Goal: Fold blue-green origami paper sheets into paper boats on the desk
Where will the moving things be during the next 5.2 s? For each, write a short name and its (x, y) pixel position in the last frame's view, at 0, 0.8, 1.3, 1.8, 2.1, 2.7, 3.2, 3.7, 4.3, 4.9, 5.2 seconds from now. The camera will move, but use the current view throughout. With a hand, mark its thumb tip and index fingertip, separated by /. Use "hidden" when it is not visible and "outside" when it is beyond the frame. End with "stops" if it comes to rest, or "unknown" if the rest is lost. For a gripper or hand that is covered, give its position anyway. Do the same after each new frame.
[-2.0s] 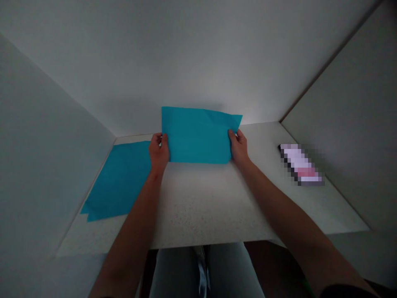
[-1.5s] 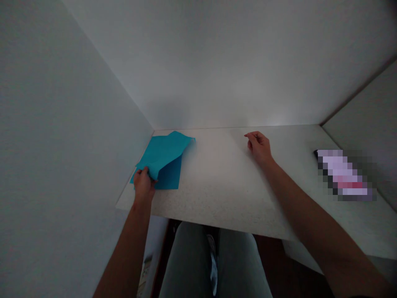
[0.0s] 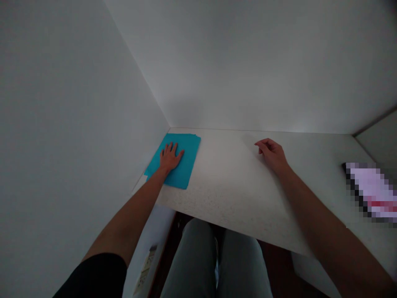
blue-green origami paper sheet: (176, 160) (176, 160) (189, 153) (238, 145) (242, 150) (244, 156) (257, 145) (245, 149) (245, 158) stops
left hand: (183, 150)/(177, 143) (176, 154)/(161, 144) (187, 138)/(184, 132) (224, 132)/(220, 131) (226, 137)/(221, 136) (227, 137)/(224, 138) (238, 148)/(233, 144) (229, 142)/(225, 144) (241, 156)/(240, 157) (240, 164)/(245, 155) (242, 173)/(246, 159)
right hand: (256, 142)/(256, 146) (256, 142)/(256, 146) (256, 141)/(255, 146) (271, 136)/(260, 143) (262, 139)/(259, 139) (259, 156)/(263, 139) (273, 145)/(275, 143) (264, 150)/(264, 149) (257, 155)/(251, 157) (252, 161)/(247, 153) (250, 176)/(247, 154)

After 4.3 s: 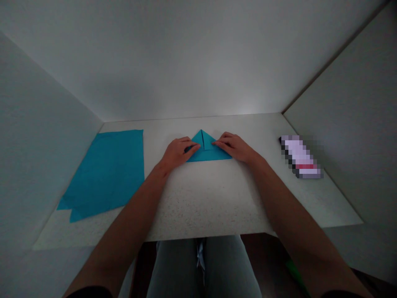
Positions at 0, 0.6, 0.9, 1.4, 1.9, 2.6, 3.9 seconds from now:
blue-green origami paper sheet: (205, 148) (205, 148) (205, 149) (205, 149) (205, 148) (204, 149) (206, 137)
left hand: (200, 147)/(200, 148) (201, 156)/(204, 145) (204, 166)/(206, 150) (201, 162)/(206, 151) (200, 160)/(206, 152) (194, 149)/(191, 139) (182, 138)/(188, 130)
right hand: (216, 143)/(210, 146) (212, 151)/(207, 142) (212, 167)/(206, 144) (214, 162)/(207, 151) (214, 161)/(207, 152) (218, 145)/(220, 142) (225, 135)/(219, 132)

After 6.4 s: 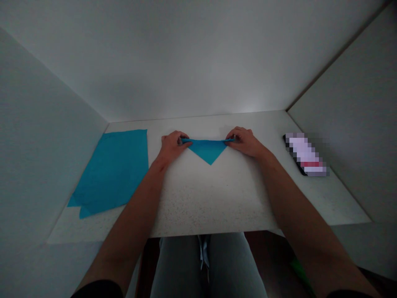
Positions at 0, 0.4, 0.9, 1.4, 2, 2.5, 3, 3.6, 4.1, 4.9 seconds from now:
blue-green origami paper sheet: (209, 149) (209, 143) (208, 137) (206, 125) (206, 127) (206, 127) (207, 126) (209, 132) (214, 137) (206, 147)
left hand: (190, 143)/(187, 140) (189, 136)/(187, 135) (188, 138)/(188, 131) (190, 132)/(182, 130) (191, 137)/(188, 133) (191, 137)/(188, 135) (189, 135)/(186, 136) (189, 134)/(188, 135) (195, 141)/(194, 138) (198, 149)/(198, 142)
right hand: (227, 143)/(227, 141) (228, 134)/(228, 132) (228, 133)/(226, 127) (228, 129)/(229, 127) (225, 132)/(226, 127) (226, 131)/(228, 127) (224, 133)/(228, 128) (222, 136)/(225, 130) (226, 131)/(226, 128) (216, 154)/(212, 148)

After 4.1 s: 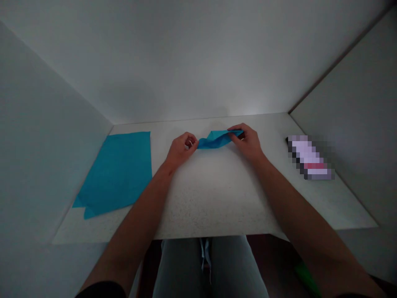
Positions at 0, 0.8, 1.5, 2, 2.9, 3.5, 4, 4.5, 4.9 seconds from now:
blue-green origami paper sheet: (216, 139) (209, 149) (211, 151) (215, 142) (214, 144) (210, 148) (209, 140) stops
left hand: (197, 143)/(196, 140) (200, 151)/(201, 145) (200, 148)/(197, 144) (200, 143)/(197, 138) (209, 157)/(204, 153) (205, 146)/(208, 138) (205, 146)/(202, 137) (201, 137)/(200, 145) (203, 138)/(202, 139)
right hand: (228, 133)/(228, 130) (218, 157)/(215, 150) (219, 150)/(223, 146) (223, 137)/(224, 133) (219, 140)/(218, 133) (216, 144)/(210, 135) (216, 141)/(216, 133) (218, 138)/(220, 140) (218, 136)/(221, 139)

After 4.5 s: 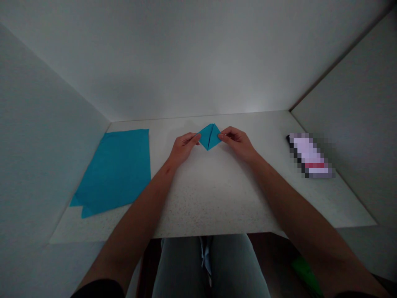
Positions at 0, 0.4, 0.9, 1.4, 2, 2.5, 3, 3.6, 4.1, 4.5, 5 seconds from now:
blue-green origami paper sheet: (210, 137) (211, 138) (211, 126) (208, 137) (198, 136) (196, 139) (273, 82) (264, 113) stops
blue-green origami paper sheet: (118, 166) (118, 166) (118, 166) (118, 166) (118, 166) (118, 166) (118, 166) (118, 166) (118, 166) (118, 177) (129, 168)
left hand: (202, 135)/(200, 143) (203, 136)/(202, 137) (193, 128)/(189, 132) (201, 135)/(198, 141) (176, 122)/(177, 133) unknown
right hand: (218, 136)/(220, 138) (219, 134)/(221, 137) (229, 124)/(232, 128) (216, 139)/(222, 139) (221, 134)/(215, 139) (213, 150)/(210, 145) (257, 116)/(261, 104) (244, 124)/(265, 107) (231, 134)/(229, 128) (229, 135)/(225, 133) (227, 133)/(224, 131)

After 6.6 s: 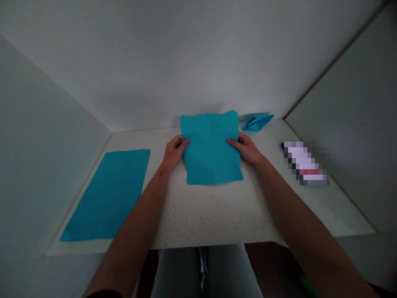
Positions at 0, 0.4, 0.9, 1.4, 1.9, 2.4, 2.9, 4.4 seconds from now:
blue-green origami paper sheet: (212, 148) (210, 155) (210, 157) (211, 157) (211, 157) (212, 157) (211, 157) (214, 146)
left hand: (190, 140)/(189, 139) (194, 143)/(192, 140) (193, 143)/(193, 139) (190, 136)/(195, 138) (188, 134)/(197, 141) (196, 141)/(194, 139) (199, 147)/(196, 141) (196, 144)/(194, 136)

